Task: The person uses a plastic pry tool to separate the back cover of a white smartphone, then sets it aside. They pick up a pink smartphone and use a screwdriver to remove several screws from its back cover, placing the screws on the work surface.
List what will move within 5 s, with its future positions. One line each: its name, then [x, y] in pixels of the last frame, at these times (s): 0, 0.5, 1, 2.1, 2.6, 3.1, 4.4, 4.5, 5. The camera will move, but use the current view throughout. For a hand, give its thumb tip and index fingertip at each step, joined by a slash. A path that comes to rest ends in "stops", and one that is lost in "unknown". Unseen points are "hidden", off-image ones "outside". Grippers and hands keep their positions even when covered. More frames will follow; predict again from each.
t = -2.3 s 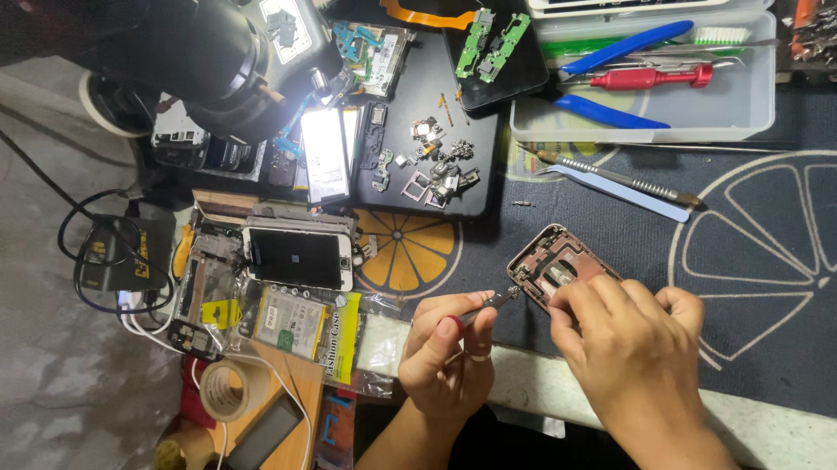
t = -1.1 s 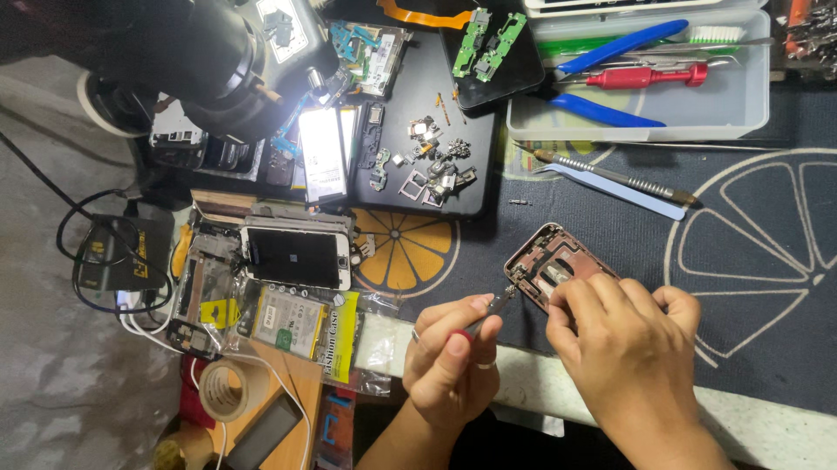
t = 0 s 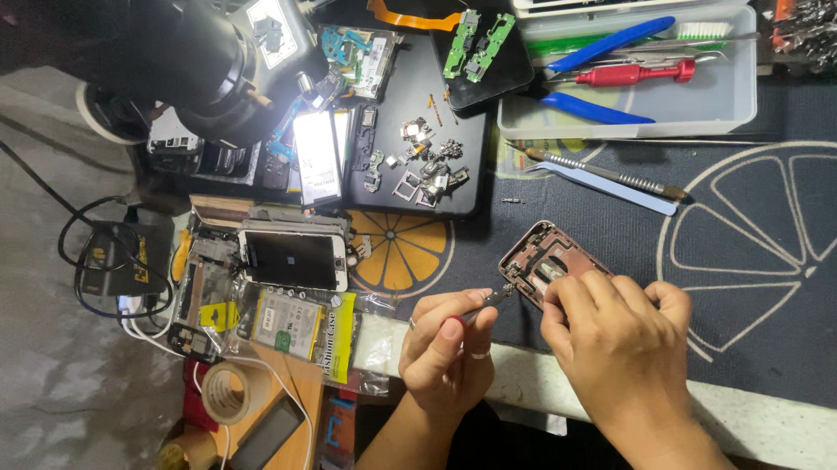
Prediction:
pink smartphone back housing: [565, 279] [567, 279] [564, 280] [569, 289] [578, 297] [578, 297] [568, 287] [565, 287] [579, 298]
precision screwdriver with red cap: [479, 308] [482, 308] [476, 299] [452, 304] [459, 311] [461, 308] [460, 306] [457, 304] [473, 301]
small thin metal bracket: hidden hidden hidden hidden hidden [568, 271] [515, 189] stops
left hand: [489, 314]/[449, 324] [492, 314]/[449, 321] [482, 304]/[436, 313] [456, 312]/[397, 319] [464, 314]/[410, 321] [464, 310]/[409, 317] [465, 309]/[408, 310] [464, 308]/[408, 308] [474, 310]/[427, 312]
right hand: [547, 304]/[562, 306] [548, 303]/[563, 302] [548, 305]/[561, 303] [570, 298]/[573, 286] [598, 279]/[587, 278] [590, 283]/[600, 272] [559, 296]/[600, 230] [559, 297]/[588, 251] [597, 302]/[597, 262]

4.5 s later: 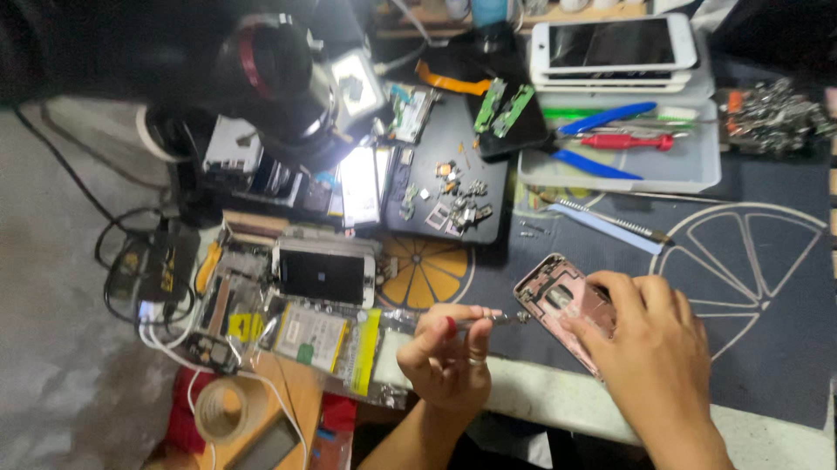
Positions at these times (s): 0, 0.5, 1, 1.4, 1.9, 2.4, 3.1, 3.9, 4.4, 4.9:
pink smartphone back housing: [573, 313] [584, 324] [583, 344] [583, 347] [580, 348] [577, 359] stops
precision screwdriver with red cap: [485, 321] [501, 318] [512, 319] [508, 306] [482, 290] [475, 290] [508, 312] [501, 306] [498, 304] [485, 318]
left hand: [489, 326]/[444, 322] [499, 327]/[465, 324] [511, 335]/[481, 332] [505, 320]/[472, 314] [471, 294]/[434, 285] [467, 298]/[426, 288] [511, 326]/[480, 323] [496, 317]/[458, 308] [492, 318]/[454, 304] [479, 332]/[437, 323]
right hand: [568, 322]/[594, 283] [600, 328]/[601, 293] [596, 339]/[606, 298] [593, 341]/[609, 299] [589, 340]/[597, 286] [588, 347]/[607, 292] [588, 355]/[606, 299] [587, 353]/[604, 292] [584, 356]/[598, 295] [595, 338]/[597, 290]

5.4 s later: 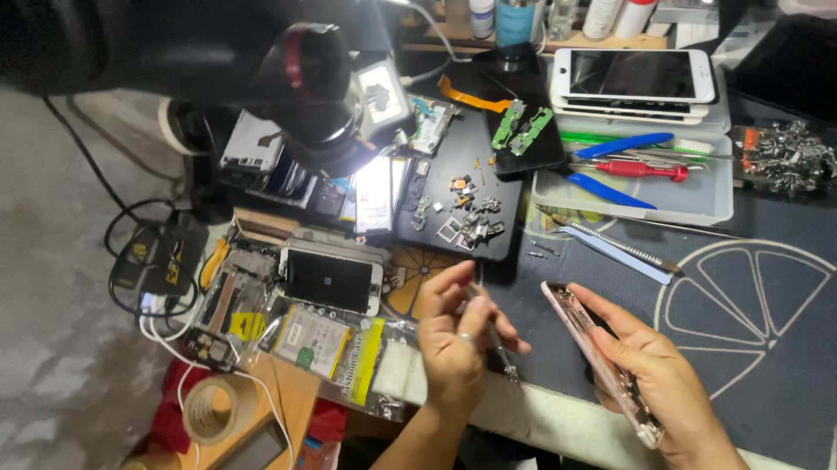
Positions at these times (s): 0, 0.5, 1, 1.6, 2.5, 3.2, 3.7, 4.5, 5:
precision screwdriver with red cap: [493, 336] [501, 337] [505, 340] [507, 352] [520, 332] [526, 340] stops
left hand: [481, 303]/[467, 268] [526, 314]/[526, 281] [530, 316]/[529, 292] [531, 328]/[532, 308] [562, 339]/[550, 320] [568, 345]/[560, 318] stops
right hand: [595, 331]/[563, 290] [586, 332]/[566, 291] [594, 333]/[577, 290] [612, 349]/[602, 296] [592, 342]/[609, 304] [581, 327]/[597, 311] [583, 326]/[593, 321] [584, 328]/[594, 321] [585, 332]/[596, 314]

